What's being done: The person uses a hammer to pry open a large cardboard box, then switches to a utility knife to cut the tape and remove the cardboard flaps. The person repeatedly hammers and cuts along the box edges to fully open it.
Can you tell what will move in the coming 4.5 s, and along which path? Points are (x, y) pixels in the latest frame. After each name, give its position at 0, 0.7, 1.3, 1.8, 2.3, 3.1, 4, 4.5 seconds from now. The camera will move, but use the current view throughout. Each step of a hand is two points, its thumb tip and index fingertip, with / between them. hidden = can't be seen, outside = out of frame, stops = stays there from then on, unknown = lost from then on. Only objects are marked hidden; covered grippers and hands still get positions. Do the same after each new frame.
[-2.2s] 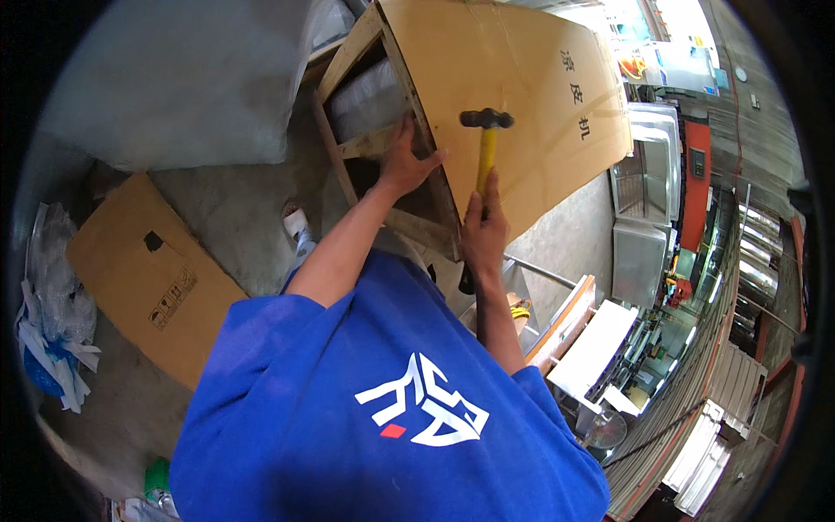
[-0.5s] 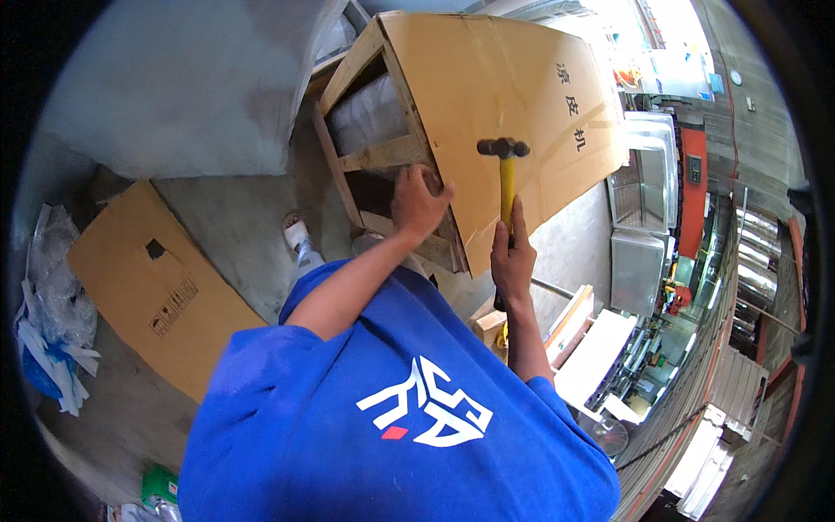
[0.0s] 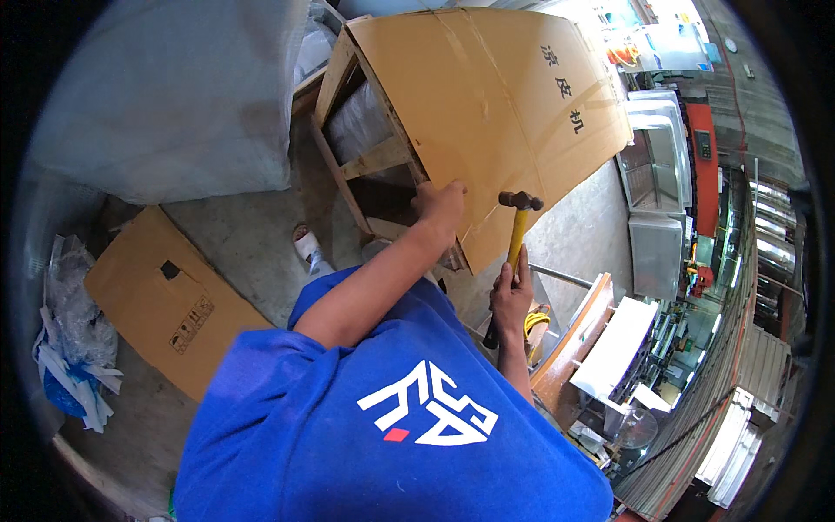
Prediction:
yellow-handled ball-peen hammer: (517, 239) (510, 241) (524, 268) (514, 305) (500, 337) (508, 351) (542, 315) (565, 287)
left hand: (457, 186)/(450, 186) (448, 187)/(440, 183) (460, 244)/(407, 210) (438, 246)/(415, 220) (451, 239)/(471, 209) (475, 229)/(493, 192) (551, 163)/(561, 147) (549, 166)/(565, 133)
right hand: (504, 265)/(523, 245) (499, 267)/(516, 247) (509, 288)/(527, 275) (502, 319)/(515, 309) (492, 348)/(498, 339) (502, 356)/(506, 352) (538, 318)/(539, 318) (563, 292)/(562, 290)

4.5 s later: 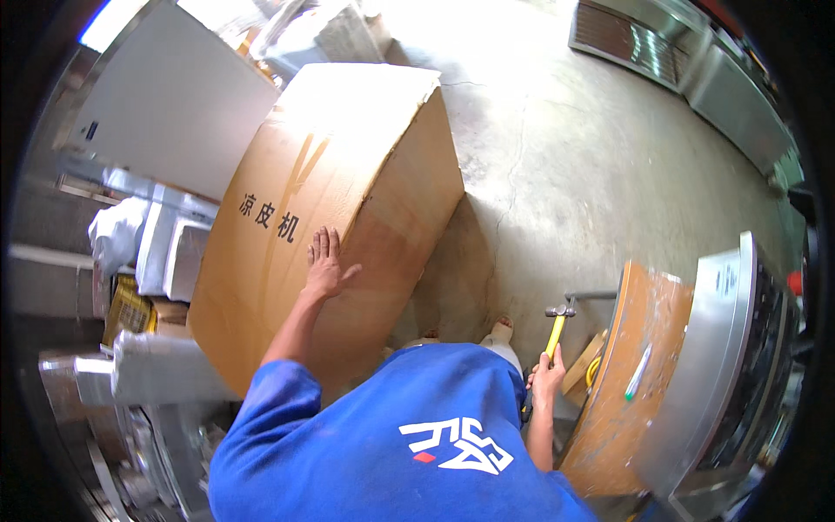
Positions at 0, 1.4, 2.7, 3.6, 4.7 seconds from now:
yellow-handled ball-peen hammer: (553, 339) (507, 92) (461, 232) (341, 263) (329, 244)
small metal nail: hidden hidden hidden (420, 348) (330, 294)
left hand: (355, 261)/(325, 223) (348, 278)/(342, 299) (646, 327)/(647, 330) (426, 347)/(424, 350) (330, 293)/(329, 296)
right hand: (543, 354)/(557, 343) (510, 94)/(508, 95) (467, 224)/(455, 228) (372, 240)/(346, 247) (348, 230)/(330, 231)

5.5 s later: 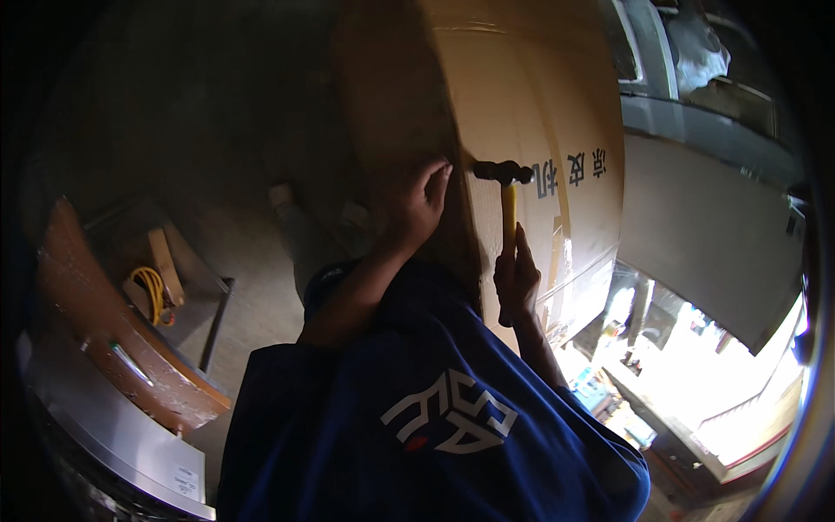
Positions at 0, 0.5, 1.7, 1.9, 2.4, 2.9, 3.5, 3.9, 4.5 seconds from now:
yellow-handled ball-peen hammer: (508, 215) (543, 221) (522, 166) (517, 151) (516, 136) (501, 143) (509, 139) (522, 135) (525, 133)
small metal nail: (450, 166) hidden (467, 103) (465, 101) (461, 100) (455, 99) stops
left hand: (450, 174)/(447, 167) (483, 230)/(485, 216) (470, 107)/(466, 103) (463, 104)/(460, 99) (460, 105)/(458, 100) (457, 117)/(455, 99) (458, 118)/(446, 84) (455, 119)/(423, 70) (448, 124)/(414, 76)
right hand: (504, 250)/(516, 227) (534, 256)/(545, 229) (520, 210)/(537, 179) (519, 196)/(534, 164) (513, 182)/(529, 150) (504, 185)/(518, 155) (517, 180)/(528, 149) (520, 183)/(538, 153) (507, 189)/(523, 158)

